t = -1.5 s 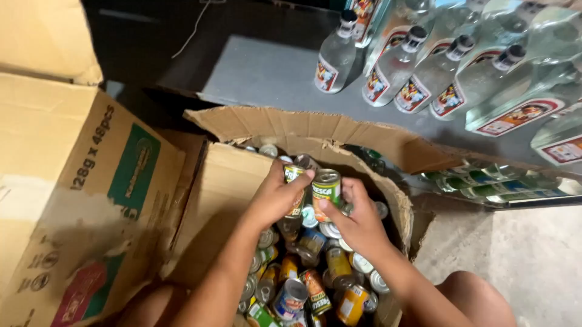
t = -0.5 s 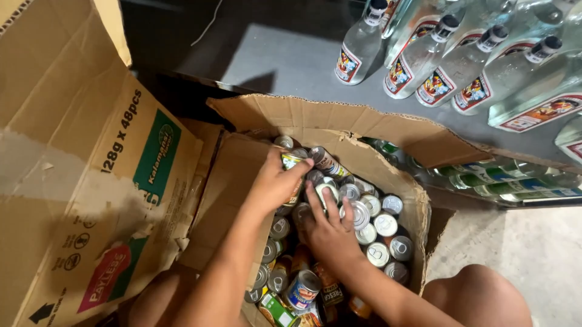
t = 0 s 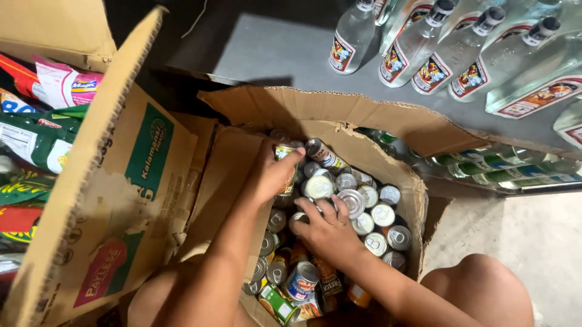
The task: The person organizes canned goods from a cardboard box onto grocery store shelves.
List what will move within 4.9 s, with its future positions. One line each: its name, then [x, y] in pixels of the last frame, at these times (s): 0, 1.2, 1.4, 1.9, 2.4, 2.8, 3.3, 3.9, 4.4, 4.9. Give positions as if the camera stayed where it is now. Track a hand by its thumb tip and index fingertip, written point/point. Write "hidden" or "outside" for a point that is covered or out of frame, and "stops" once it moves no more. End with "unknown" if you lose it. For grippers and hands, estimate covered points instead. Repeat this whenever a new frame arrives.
green Fresca tuna can: [286, 167] [340, 200] [350, 203] [368, 193] [364, 163] [362, 172] hidden hidden hidden hidden
green Fresca tuna can: hidden [398, 170] [394, 163] [396, 149] [393, 127] [395, 129] hidden hidden hidden hidden
left hand: [302, 152]/[296, 151] [344, 200]/[345, 174] [356, 204]/[354, 182] [374, 196]/[363, 173] [374, 182]/[365, 156] [372, 190]/[366, 152] [404, 143]/[389, 35] unknown
right hand: [304, 232]/[300, 229] [406, 170]/[398, 136] [401, 165]/[396, 131] [382, 160]/[384, 134] [386, 144]/[369, 136] [385, 150]/[373, 131] [463, 85]/[427, 47] unknown

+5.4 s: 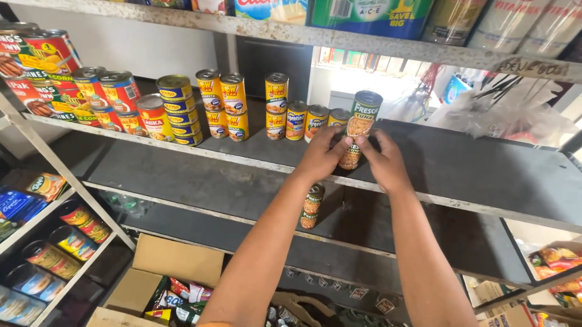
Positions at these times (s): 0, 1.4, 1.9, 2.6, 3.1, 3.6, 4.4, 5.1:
green Fresca tuna can: [364, 114] [366, 115] [364, 129] stops
stack of two Fresca tuna cans: [311, 207] [311, 207] [312, 206] [311, 213] [325, 132] stops
left hand: [349, 141]/[343, 127] [342, 139]/[342, 125] [306, 203]/[303, 198] [309, 220]/[302, 199] [321, 142]/[314, 121] [314, 144]/[313, 131] [302, 143]/[311, 131] [315, 149]/[311, 132]
right hand: [359, 137]/[359, 134] [361, 137]/[361, 131] [340, 216]/[345, 213] [311, 227]/[317, 208] [320, 153]/[327, 133] [311, 154]/[319, 137] [309, 155]/[318, 139] [315, 158]/[325, 137]

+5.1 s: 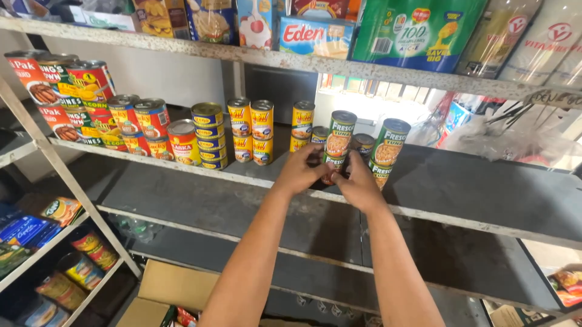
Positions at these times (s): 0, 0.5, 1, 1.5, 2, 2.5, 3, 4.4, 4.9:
stack of two Fresca tuna cans: [337, 148] [337, 149] [337, 154] [346, 155] [355, 152] [355, 154] [357, 156] [360, 153] hidden
left hand: [331, 166]/[325, 149] [333, 168]/[326, 149] [334, 171]/[325, 148] [343, 173]/[336, 151] [349, 175]/[342, 153] [344, 181]/[342, 159] [349, 188]/[344, 166] [344, 180]/[337, 169] outside
right hand: [331, 175]/[340, 154] [333, 175]/[339, 157] [364, 177]/[377, 175] [372, 183]/[378, 163] [368, 183]/[372, 160] [370, 183]/[373, 164] [375, 180]/[373, 162] [376, 177]/[391, 163] outside/[338, 325]

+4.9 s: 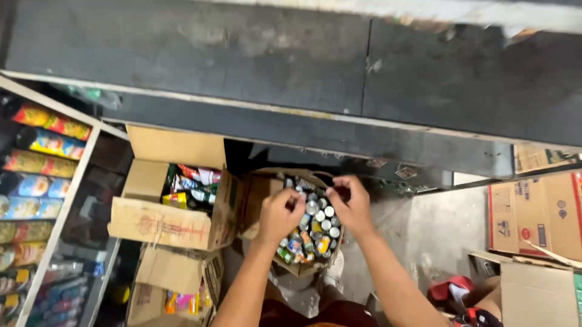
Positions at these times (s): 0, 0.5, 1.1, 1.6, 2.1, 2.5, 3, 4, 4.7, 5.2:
green Fresca tuna can: hidden hidden [300, 200] [317, 200] [322, 191] [324, 185] [317, 183] [321, 184] [324, 175] [322, 182]
green Fresca tuna can: hidden hidden hidden hidden hidden hidden hidden [308, 193] [316, 194] [317, 202]
cardboard flap of the box of cans: [257, 202] [257, 202] [257, 202] [257, 202] [278, 200] [275, 200] [279, 214] stops
left hand: [303, 197]/[298, 198] [296, 231]/[290, 221] [298, 206]/[290, 193] [312, 202]/[306, 186] [293, 207]/[293, 187] [283, 189]/[281, 179] [308, 195]/[298, 181] [309, 185]/[307, 174] [324, 199]/[321, 183] [326, 201]/[318, 188]
right hand: [330, 187]/[337, 181] [325, 233]/[328, 226] [313, 207]/[310, 196] [325, 191]/[313, 193] [329, 183]/[316, 185] [336, 178]/[319, 183] [322, 179]/[314, 181] [324, 180]/[310, 181] [329, 178]/[325, 167] [318, 195]/[320, 179]

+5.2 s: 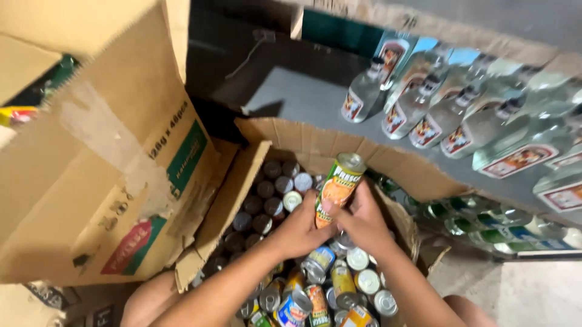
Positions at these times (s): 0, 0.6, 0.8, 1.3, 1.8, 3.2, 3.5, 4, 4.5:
green Fresca tuna can: [342, 180] outside outside outside hidden hidden hidden outside outside
green Fresca tuna can: [326, 213] [467, 19] outside [488, 3] outside stops
green Fresca tuna can: hidden hidden hidden hidden hidden [340, 232] [346, 220] [333, 194] outside
green Fresca tuna can: hidden hidden hidden hidden hidden [312, 229] [319, 220] [320, 237] [528, 31]
left hand: [340, 227]/[329, 198] [484, 51]/outside [484, 6]/outside [492, 34]/outside [284, 264]/[293, 250] [313, 216]/[316, 200] [320, 206]/[325, 200] [324, 228]/[329, 206] [569, 57]/outside
right hand: [329, 201]/[337, 174] outside outside outside [322, 246]/[320, 236] [355, 219]/[336, 210] [357, 214]/[348, 201] [339, 198]/[329, 179] outside

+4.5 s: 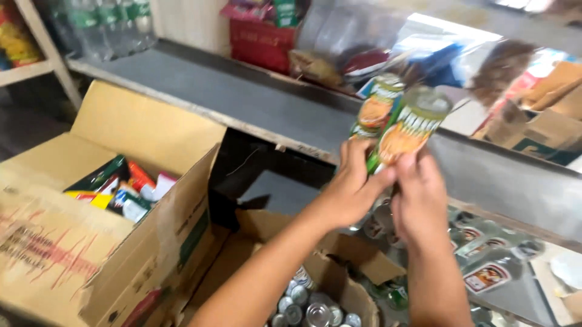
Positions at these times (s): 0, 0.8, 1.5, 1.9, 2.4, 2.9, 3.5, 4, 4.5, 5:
green Fresca tuna can: [414, 126] [430, 117] [435, 128] stops
green Fresca tuna can: [382, 165] [408, 148] [411, 166] stops
green and purple Fresca tuna can: hidden hidden hidden hidden hidden outside [299, 314] [306, 295] [304, 319] [306, 141]
green Fresca tuna can: hidden hidden hidden hidden hidden hidden [277, 323] [284, 294] [281, 317] [273, 125]
cardboard flap of the box of cans: [232, 268] [232, 268] [232, 268] [241, 306] [211, 274] [230, 296] stops
left hand: [393, 176]/[373, 141] [415, 148]/[406, 125] [330, 279]/[326, 274] outside outside/[224, 323] outside [276, 313]/[264, 309] [290, 282]/[291, 280] [287, 307]/[283, 285] [283, 139]/[269, 110]
right hand: [405, 153]/[395, 135] [422, 138]/[416, 131] [337, 255]/[341, 241] [305, 309]/[300, 301] outside/[267, 321] outside [305, 293]/[286, 298] [318, 280]/[295, 281] [297, 315]/[304, 293] [286, 153]/[315, 123]

